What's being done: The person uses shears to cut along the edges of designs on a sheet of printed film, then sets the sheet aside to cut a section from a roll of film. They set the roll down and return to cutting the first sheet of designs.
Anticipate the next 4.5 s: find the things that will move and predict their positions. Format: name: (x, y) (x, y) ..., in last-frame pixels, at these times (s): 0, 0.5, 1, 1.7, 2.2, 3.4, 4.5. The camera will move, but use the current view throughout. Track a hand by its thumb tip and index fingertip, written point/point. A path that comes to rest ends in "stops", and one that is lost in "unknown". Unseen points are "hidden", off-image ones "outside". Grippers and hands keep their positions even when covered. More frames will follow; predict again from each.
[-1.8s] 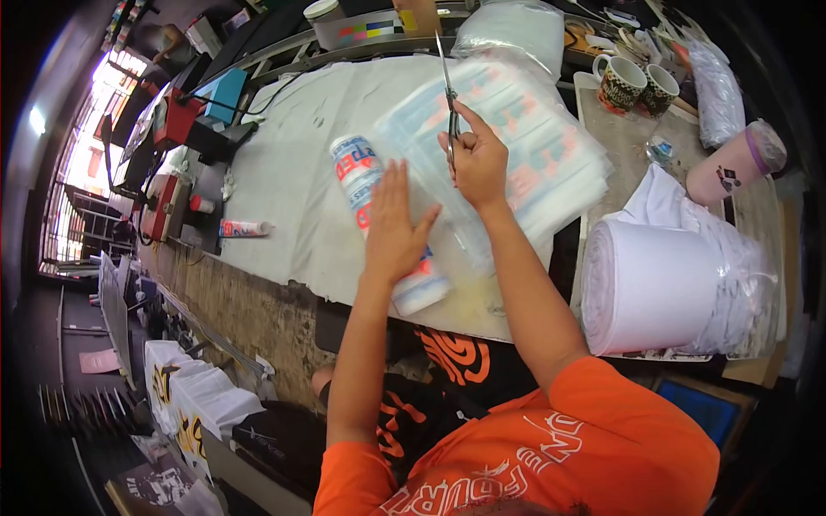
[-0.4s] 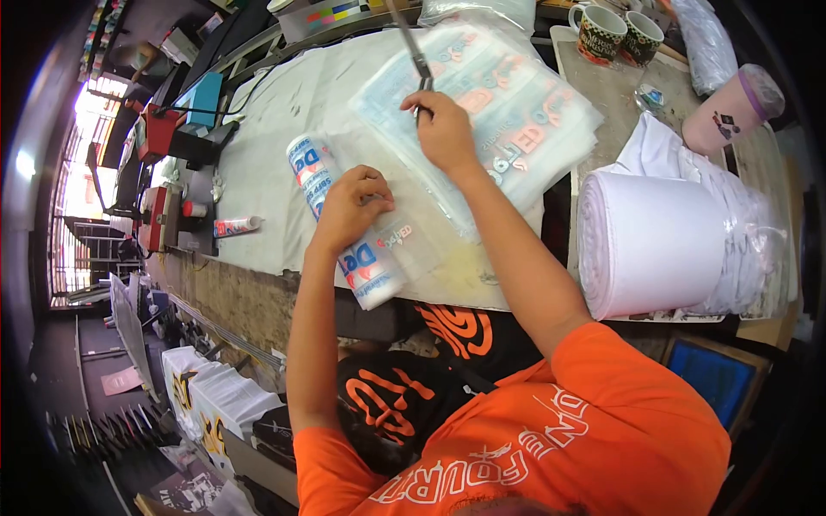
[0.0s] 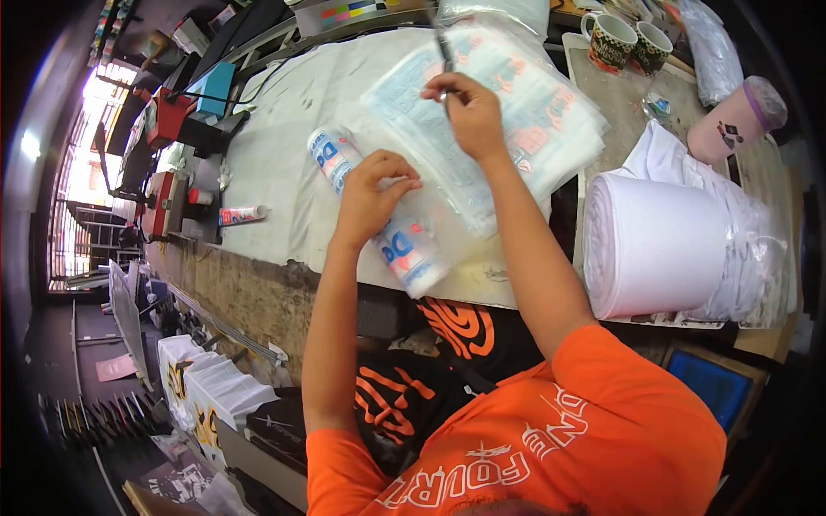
metal shears: (448, 64) (484, 68) (426, 144) (476, 329) (479, 313) (461, 284) (451, 273)
roll of printed film: (376, 213) (403, 205) (347, 268) (341, 228) (350, 218) stops
left hand: (415, 185)/(412, 175) (467, 161)/(452, 110) (345, 253)/(310, 235) (341, 213)/(304, 196) (347, 204)/(310, 186) stops
right hand: (447, 92)/(428, 84) (484, 109)/(459, 96) (454, 199)/(434, 196) (495, 373)/(489, 323) (496, 354)/(490, 312) (473, 320)/(471, 283) (460, 307)/(463, 275)

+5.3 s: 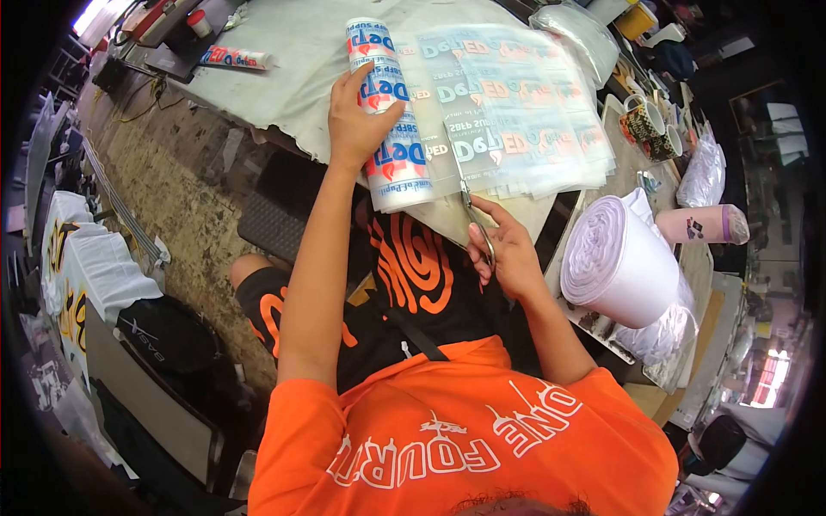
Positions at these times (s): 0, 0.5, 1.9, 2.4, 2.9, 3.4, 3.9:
metal shears: (466, 196) (460, 174) (442, 112) (436, 94) (431, 78) (429, 60) (482, 26)
roll of printed film: (387, 114) (387, 114) hidden (389, 112) (389, 113) (390, 112) (413, 109)
right hand: (468, 221)/(467, 199) (458, 200)/(457, 182) (441, 126)/(445, 116) (435, 105)/(436, 96) (433, 85)/(428, 76) (430, 68)/(427, 62) (472, 66)/(485, 30)

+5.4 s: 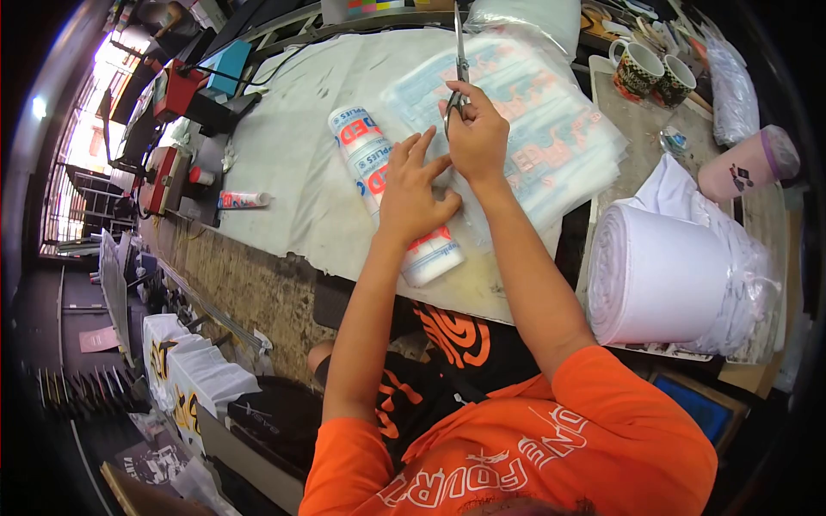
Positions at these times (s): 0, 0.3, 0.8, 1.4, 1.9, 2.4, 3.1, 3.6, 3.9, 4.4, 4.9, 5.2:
metal shears: (462, 72) (463, 74) (468, 74) (429, 88) (431, 90) (428, 88) (470, 72) (464, 82) (462, 87) (409, 88) (530, 74) (465, 275)
roll of printed film: (394, 196) (394, 195) (396, 196) (345, 223) (353, 218) (342, 211) (357, 224) (352, 232) (350, 239) (342, 245) (354, 233) (358, 231)
left hand: (450, 190)/(450, 156) (454, 195)/(451, 153) (468, 201)/(457, 148) (358, 214)/(350, 196) (392, 193)/(403, 166) (371, 184)/(381, 174) (429, 172)/(417, 133) (339, 217)/(317, 194) (342, 224)/(317, 194) (339, 221)/(320, 204) (360, 225)/(338, 197) (364, 229)/(338, 195)
right hand: (446, 104)/(447, 82) (445, 104)/(447, 86) (452, 105)/(450, 86) (419, 119)/(419, 103) (422, 119)/(420, 104) (419, 119)/(417, 106) (455, 99)/(452, 84) (446, 105)/(453, 94) (443, 114)/(455, 101) (412, 131)/(408, 104) (525, 87)/(513, 54) (476, 334)/(468, 291)

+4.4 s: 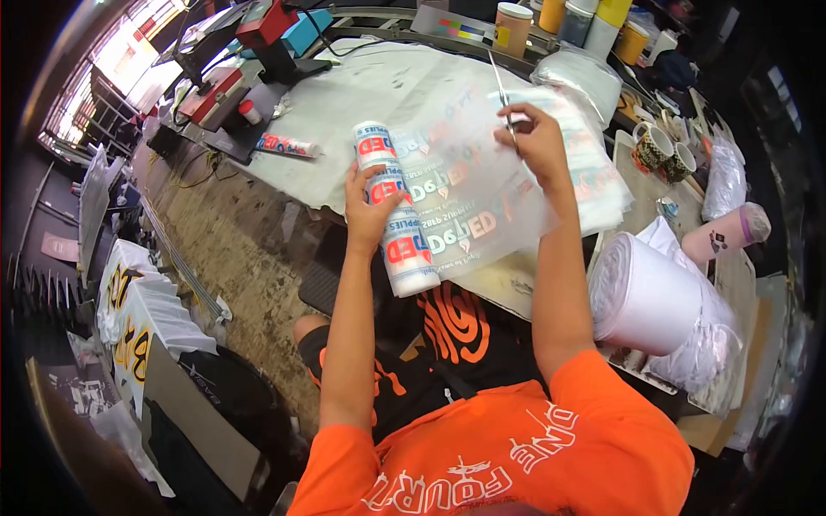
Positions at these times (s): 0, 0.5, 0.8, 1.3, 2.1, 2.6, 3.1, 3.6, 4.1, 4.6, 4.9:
metal shears: (505, 102) (599, 120) (512, 251) (533, 316) (500, 286) (498, 284) (499, 284) (499, 285) (499, 285) (494, 274) (492, 267)
roll of printed film: (395, 209) (408, 202) (408, 204) (414, 200) (411, 201) (412, 201) (411, 201) (411, 201) (412, 201) (412, 200) hidden
left hand: (402, 186)/(387, 167) (417, 196)/(406, 167) (414, 203)/(403, 167) (422, 189)/(414, 157) stops
right hand: (496, 134)/(498, 113) (593, 127)/(593, 104) (509, 304)/(511, 266) (542, 356)/(539, 321) (505, 320)/(505, 291) (502, 318)/(504, 287) (503, 318)/(507, 288) (504, 319)/(504, 291) (503, 320)/(503, 293) (495, 304)/(497, 282) (494, 295)/(497, 275)

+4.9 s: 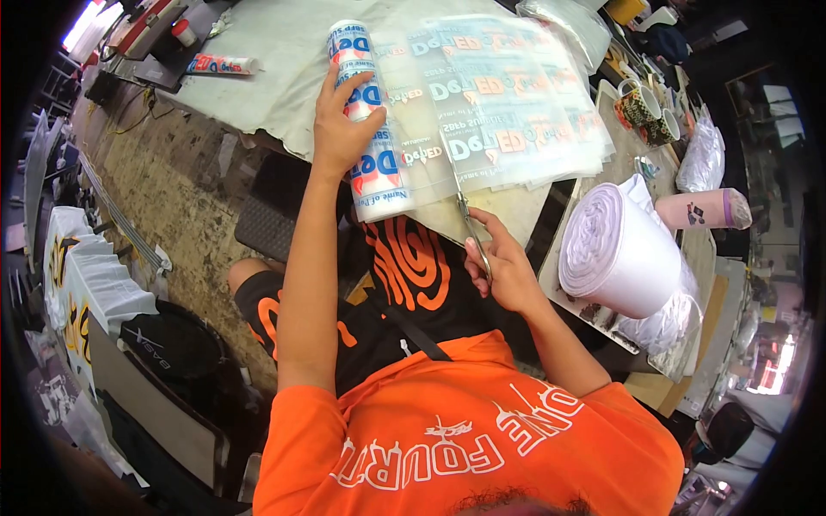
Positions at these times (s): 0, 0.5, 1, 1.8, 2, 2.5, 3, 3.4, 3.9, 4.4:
metal shears: (462, 204) (460, 192) (457, 189) (445, 140) (443, 135) (436, 115) (433, 102) (427, 91) (421, 77) (410, 55)
right hand: (465, 238)/(466, 214) (458, 219)/(461, 196) (453, 213)/(456, 191) (440, 159)/(445, 147) (441, 158)/(445, 146) (435, 131)/(438, 123) (430, 114)/(432, 106) (425, 106)/(425, 100) (420, 87)/(414, 89) (408, 66)/(405, 67)

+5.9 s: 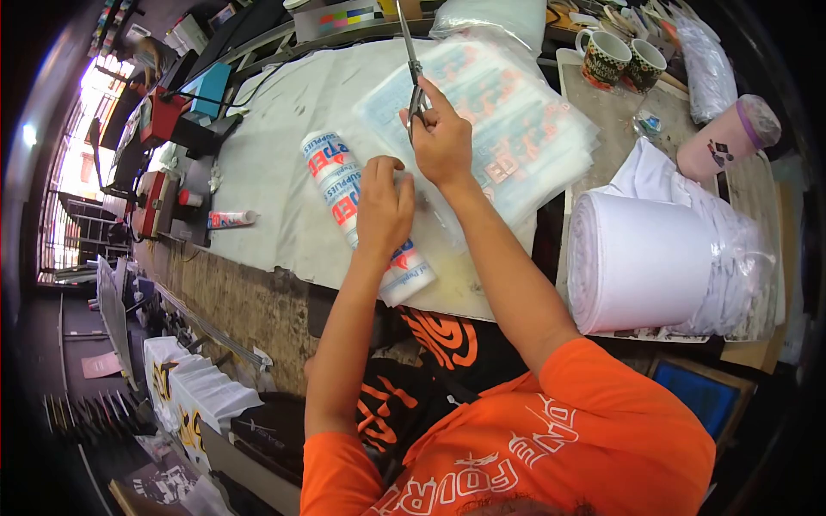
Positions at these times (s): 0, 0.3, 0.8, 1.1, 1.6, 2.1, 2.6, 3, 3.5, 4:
metal shears: (416, 72) (396, 83) (381, 107) (390, 98) (465, 74) (455, 78) (480, 345) (463, 320) (449, 305) (451, 304)
roll of printed film: (366, 217) (359, 222) (340, 236) (340, 235) (384, 199) (316, 262) (339, 234) stops
left hand: (412, 180)/(401, 160) (407, 187)/(390, 167) (362, 197)/(377, 175) (369, 187)/(377, 180) (399, 138)/(389, 108) (320, 240)/(285, 222) (345, 214)/(309, 189) (340, 222)/(311, 193) (336, 228)/(309, 199) (339, 229)/(311, 199)
right hand: (408, 113)/(420, 76) (394, 122)/(403, 87) (377, 140)/(374, 125) (389, 134)/(383, 119) (448, 99)/(442, 89) (439, 97)/(441, 70) (495, 386)/(493, 338) (475, 358)/(472, 315) (459, 341)/(459, 303) (463, 342)/(460, 304)

